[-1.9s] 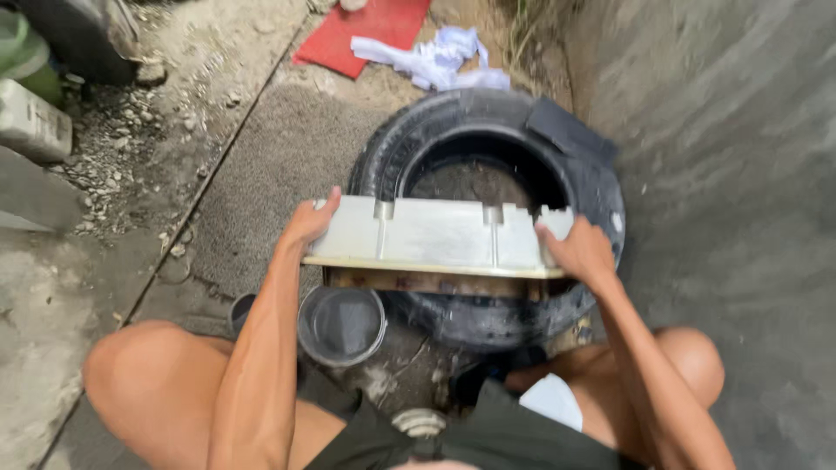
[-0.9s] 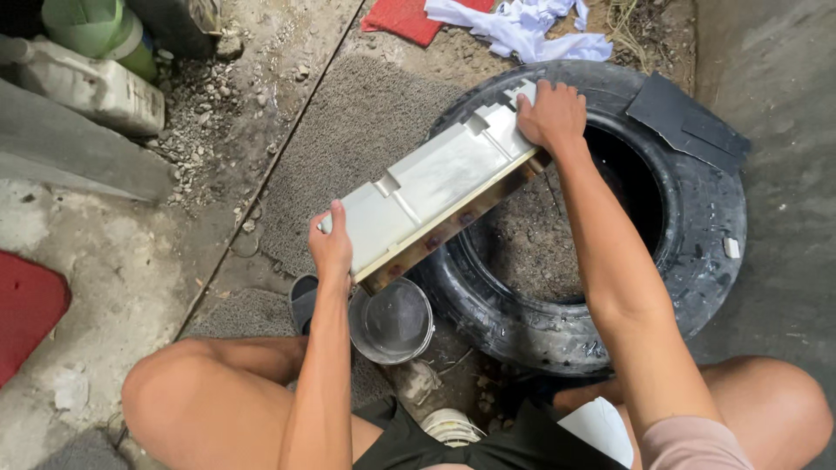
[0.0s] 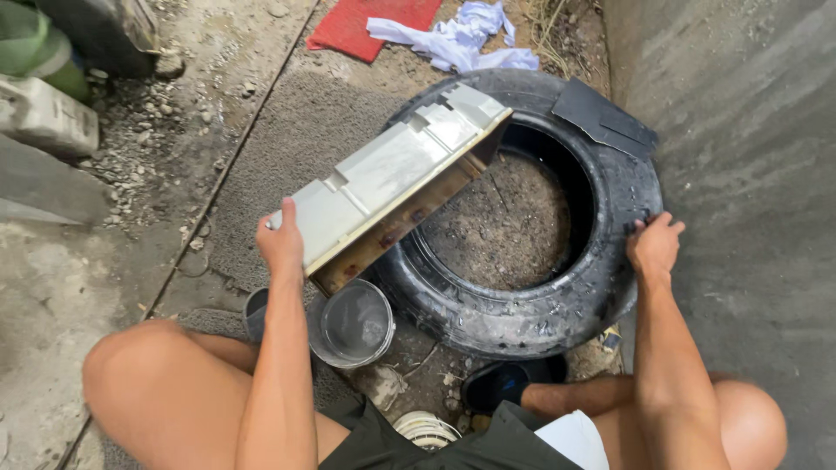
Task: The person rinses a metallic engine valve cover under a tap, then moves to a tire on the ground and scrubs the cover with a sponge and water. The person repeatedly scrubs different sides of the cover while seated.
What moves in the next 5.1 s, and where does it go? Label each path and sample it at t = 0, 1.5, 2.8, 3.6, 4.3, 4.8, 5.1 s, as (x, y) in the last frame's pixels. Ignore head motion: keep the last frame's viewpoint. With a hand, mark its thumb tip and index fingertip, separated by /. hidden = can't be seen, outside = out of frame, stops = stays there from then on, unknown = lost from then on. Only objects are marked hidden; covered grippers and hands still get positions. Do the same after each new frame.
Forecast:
small white soap piece: (640, 225) hidden hidden hidden (269, 194) stops
left hand: (287, 192)/(284, 207) (306, 200)/(300, 211) (304, 197)/(298, 210) (283, 191)/(292, 183) (283, 196)/(295, 196) (266, 198)/(285, 202) (266, 193)/(288, 199)
right hand: (633, 217)/(656, 215) (387, 190)/(371, 160) (462, 166)/(465, 197) (319, 153)/(321, 188) (315, 223)/(316, 182) (305, 240)/(302, 198) (305, 284)/(297, 249)

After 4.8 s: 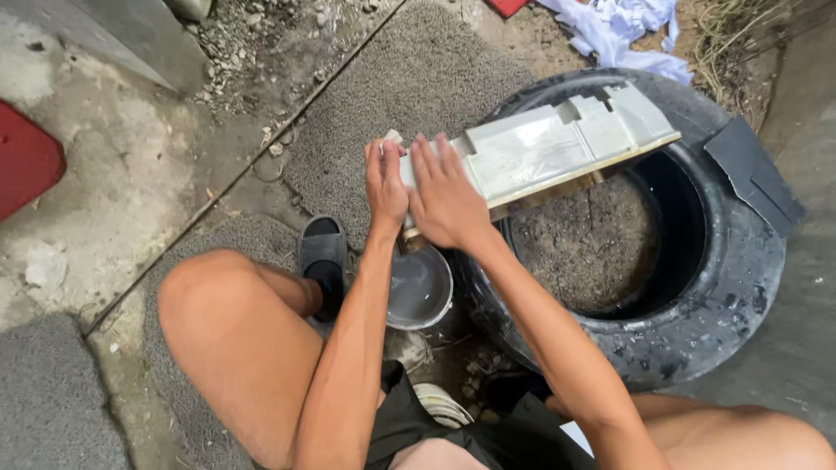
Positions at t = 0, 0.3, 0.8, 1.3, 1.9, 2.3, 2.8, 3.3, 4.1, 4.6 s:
silver metal engine valve cover: (536, 154) (533, 156) (534, 159) (530, 162) (510, 166) (522, 164) (528, 156) (527, 161) (526, 165) (522, 166)
right hand: (408, 192)/(418, 146) (398, 239)/(402, 200) (456, 247)/(461, 205) (492, 229)/(498, 195) (613, 96)/(644, 107) (527, 107)/(541, 107) (410, 223)/(421, 173) (520, 131)/(556, 102) (567, 198)/(587, 157) (578, 99)/(599, 99)

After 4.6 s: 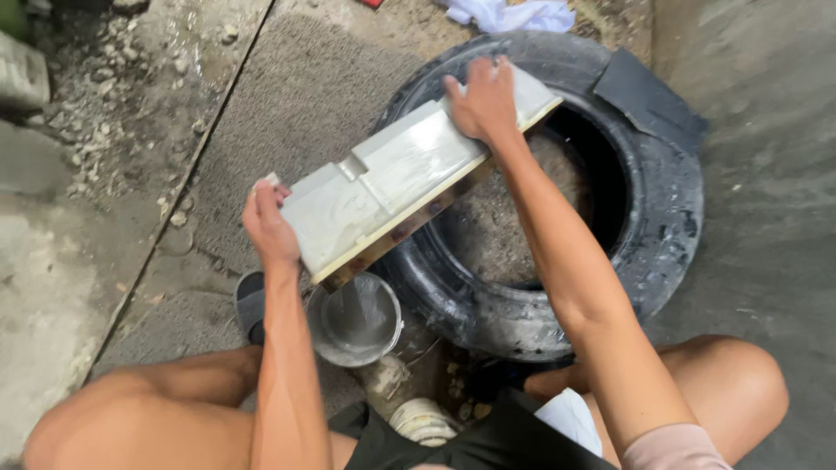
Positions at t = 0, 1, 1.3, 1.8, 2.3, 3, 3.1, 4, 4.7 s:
left hand: (259, 180)/(279, 195) (274, 161)/(297, 167) (286, 160)/(297, 164) (373, 172)/(362, 181) (408, 209)/(369, 178) (465, 143)/(409, 96) (488, 125)/(434, 79) (472, 135)/(455, 87) (347, 184)/(300, 140)
right hand: (452, 82)/(477, 74) (386, 262)/(381, 208) (479, 184)/(487, 149) (505, 180)/(522, 196) (485, 189)/(471, 192) (550, 205)/(559, 219) (550, 211)/(560, 222) (547, 210)/(553, 217) (524, 196)/(546, 223)

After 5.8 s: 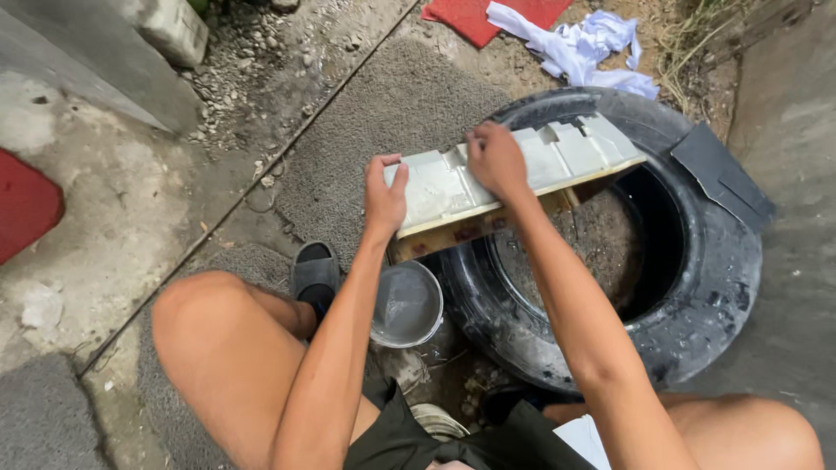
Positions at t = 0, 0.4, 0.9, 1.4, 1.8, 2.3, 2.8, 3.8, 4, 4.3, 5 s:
silver metal engine valve cover: (513, 180) (515, 184) (522, 191) (516, 198) (517, 198) (523, 192) (523, 189) (522, 187) (516, 190) stops
left hand: (409, 152)/(401, 145) (419, 157)/(412, 149) (448, 178)/(441, 151) (445, 178)/(438, 152) (444, 179)/(437, 152) (446, 176)/(436, 151) (452, 179)/(442, 152) (411, 171)/(409, 158) (424, 174)/(416, 168) (423, 175)/(413, 169) (423, 167)/(415, 168)
right hand: (468, 131)/(471, 130) (487, 157)/(486, 137) (546, 194)/(533, 184) (733, 301)/(746, 291) (722, 311)/(743, 308) (674, 252)/(659, 269) (406, 327)/(404, 319) (429, 221)/(435, 177) (518, 203)/(529, 171) (477, 245)/(486, 206) (595, 224)/(617, 184)

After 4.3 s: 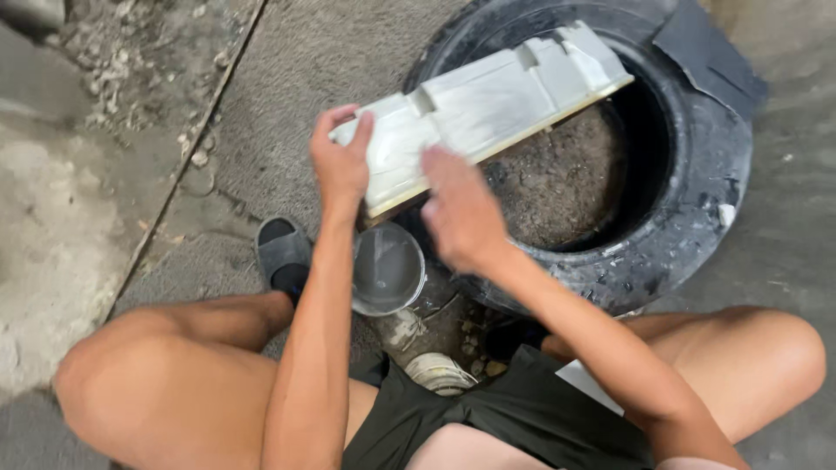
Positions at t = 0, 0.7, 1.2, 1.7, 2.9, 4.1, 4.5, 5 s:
small folded black sandpaper: hidden hidden hidden hidden hidden (431, 221) (431, 228) (432, 204)
left hand: (368, 116)/(356, 111) (365, 108)/(357, 110) (351, 107)/(343, 109) (362, 106)/(354, 108) (360, 110)/(355, 113) (358, 101)/(352, 107) (359, 100)/(354, 105) (364, 104)/(356, 107)
right hand: (446, 191)/(448, 143) (572, 136)/(593, 84) (413, 242)/(394, 182) (384, 282)/(393, 276) (323, 270)/(330, 257) (431, 235)/(437, 222) (437, 228)/(433, 219) (420, 195)/(425, 193)

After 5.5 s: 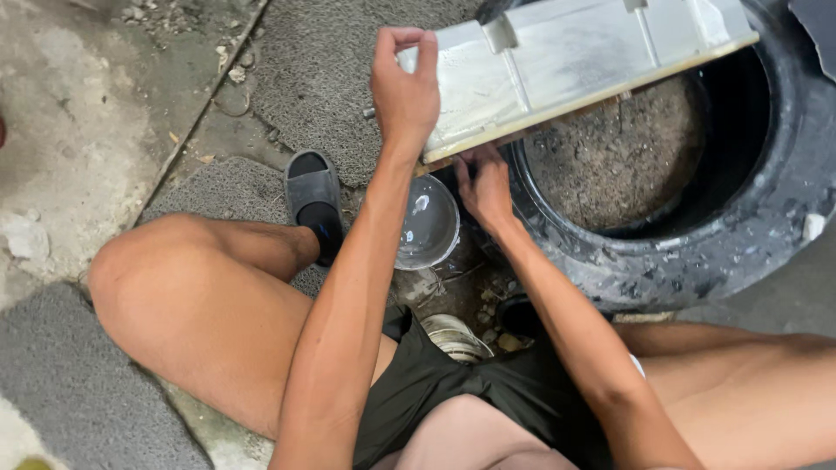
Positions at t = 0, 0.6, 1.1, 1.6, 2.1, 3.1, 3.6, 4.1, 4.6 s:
silver metal engine valve cover: (575, 72) (572, 65) (571, 63) (568, 63) (571, 62) (570, 63) (568, 60) (563, 62) (560, 60)
small folded black sandpaper: (472, 168) (492, 181) (499, 174) (515, 179) (502, 178) (564, 131) (584, 126) (604, 128) (603, 162)
left hand: (428, 34)/(418, 37) (431, 27)/(421, 32) (432, 24)/(421, 28) (430, 23)/(419, 28) (430, 23)/(421, 28) (438, 26)/(431, 26) (435, 37)/(428, 37) (434, 33)/(426, 34) (428, 32)/(420, 32)
right hand: (466, 157)/(469, 154) (492, 163)/(485, 160) (505, 174)/(501, 155) (514, 167)/(506, 164) (495, 166)/(492, 170) (551, 125)/(559, 112) (591, 105)/(607, 97) (609, 115)/(617, 107) (630, 126)/(617, 130)

